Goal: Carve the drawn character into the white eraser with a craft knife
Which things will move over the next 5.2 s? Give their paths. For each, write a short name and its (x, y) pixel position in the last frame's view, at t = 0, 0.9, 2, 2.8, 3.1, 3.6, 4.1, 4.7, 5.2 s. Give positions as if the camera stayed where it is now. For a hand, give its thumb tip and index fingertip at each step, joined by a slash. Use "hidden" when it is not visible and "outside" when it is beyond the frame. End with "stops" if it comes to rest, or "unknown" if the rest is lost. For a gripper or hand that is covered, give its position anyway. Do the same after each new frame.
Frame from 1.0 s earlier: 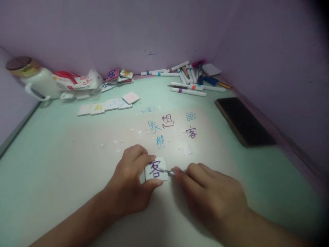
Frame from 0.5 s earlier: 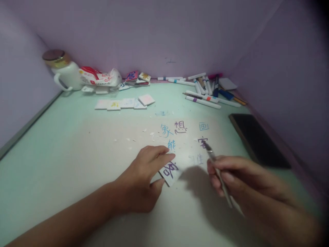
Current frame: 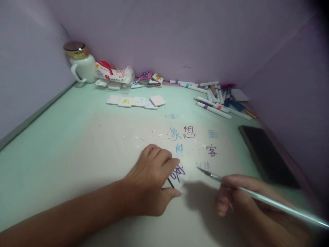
white square eraser with purple character 客: (177, 175) (180, 177) (180, 177) (180, 181) stops
silver craft knife: (260, 198) (242, 205) (244, 205) (247, 190) (242, 183) (235, 182) (236, 181) (236, 181) (235, 178)
left hand: (176, 188)/(179, 167) (179, 189)/(182, 170) (180, 190)/(182, 170) (164, 186)/(188, 170) (162, 188)/(190, 172) (163, 187)/(189, 173) (164, 185)/(188, 176) (165, 186)/(191, 173) (168, 186)/(191, 169)
right hand: (227, 190)/(223, 181) (204, 190)/(199, 187) (201, 187)/(197, 188) (206, 182)/(201, 188) (201, 178)/(196, 183) (195, 178)/(194, 185) (193, 177)/(196, 186) (194, 177)/(197, 185) (195, 175)/(197, 185)

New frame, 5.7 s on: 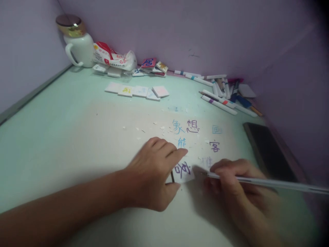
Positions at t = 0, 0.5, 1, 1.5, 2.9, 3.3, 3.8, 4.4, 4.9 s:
silver craft knife: (262, 183) (261, 216) (256, 216) (250, 216) (255, 218) (258, 223) (261, 224) (271, 215) (232, 178)
left hand: (177, 181)/(188, 154) (180, 184)/(183, 167) (181, 185)/(182, 167) (182, 185)/(182, 166) (183, 186)/(180, 168) (184, 185)/(180, 167) (183, 185)/(180, 167) (177, 179)/(183, 164) (179, 181)/(180, 162)
right hand: (219, 170)/(216, 181) (213, 193)/(211, 198) (204, 189)/(202, 193) (201, 187)/(200, 195) (205, 191)/(208, 205) (209, 194)/(211, 209) (211, 198)/(217, 215) (229, 189)/(221, 189) (232, 181)/(242, 190)

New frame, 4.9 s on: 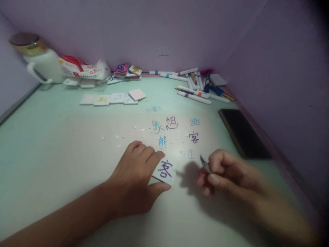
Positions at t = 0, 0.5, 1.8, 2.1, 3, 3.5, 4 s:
silver craft knife: (207, 167) (187, 176) (181, 175) (181, 178) (180, 178) (180, 181) (180, 183)
left hand: (165, 180)/(163, 162) (165, 180)/(162, 163) (169, 179)/(159, 164) (170, 180)/(159, 164) (167, 180)/(160, 164) (171, 179)/(160, 164) (171, 181)/(161, 165)
right hand: (206, 170)/(216, 176) (202, 179)/(188, 178) (190, 175)/(188, 183) (189, 178)/(186, 183) (188, 178)/(187, 186) (189, 183)/(186, 191) (190, 185)/(186, 195)

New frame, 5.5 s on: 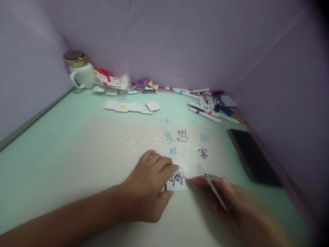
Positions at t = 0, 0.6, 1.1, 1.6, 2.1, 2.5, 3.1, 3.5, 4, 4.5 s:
silver craft knife: (218, 196) (248, 196) (236, 206) (235, 201) (234, 202) (233, 205) (231, 203) (234, 202) (232, 207) (231, 213)
left hand: (168, 191)/(180, 171) (173, 194)/(176, 168) stops
right hand: (214, 178)/(198, 184) (223, 189)/(213, 177) (201, 192)/(198, 195) (197, 187)/(191, 187) (194, 189)/(189, 188) (193, 191)/(188, 189) (193, 188)/(189, 191) (195, 186)/(189, 188) (193, 191)/(187, 193) (193, 193)/(188, 197)

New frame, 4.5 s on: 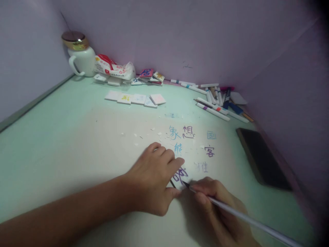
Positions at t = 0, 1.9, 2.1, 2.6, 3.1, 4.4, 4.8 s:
silver craft knife: (244, 218) (230, 188) (198, 184) (191, 182) (191, 183) (190, 191) (189, 193)
left hand: (176, 190)/(182, 169) (171, 184)/(178, 165) (175, 187)/(178, 168) (177, 190)/(179, 169) stops
right hand: (199, 193)/(195, 196) (223, 191)/(212, 182) (212, 190)/(200, 181) (211, 186)/(195, 180) (205, 185)/(198, 190) (207, 203)/(192, 201) (211, 214)/(193, 208)

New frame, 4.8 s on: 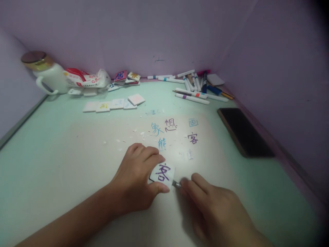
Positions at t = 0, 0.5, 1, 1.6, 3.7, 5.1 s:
silver craft knife: (178, 185) (179, 188) (181, 190) (214, 194) (203, 185) hidden
left hand: (167, 183)/(164, 164) (168, 184)/(164, 163) (168, 185)/(164, 162) (169, 190)/(166, 162) (154, 209)/(143, 215) (163, 186)/(165, 160)
right hand: (199, 199)/(184, 198) (202, 204)/(187, 203) (201, 200)/(189, 206) (187, 177)/(180, 181) (171, 174)/(179, 185) unknown

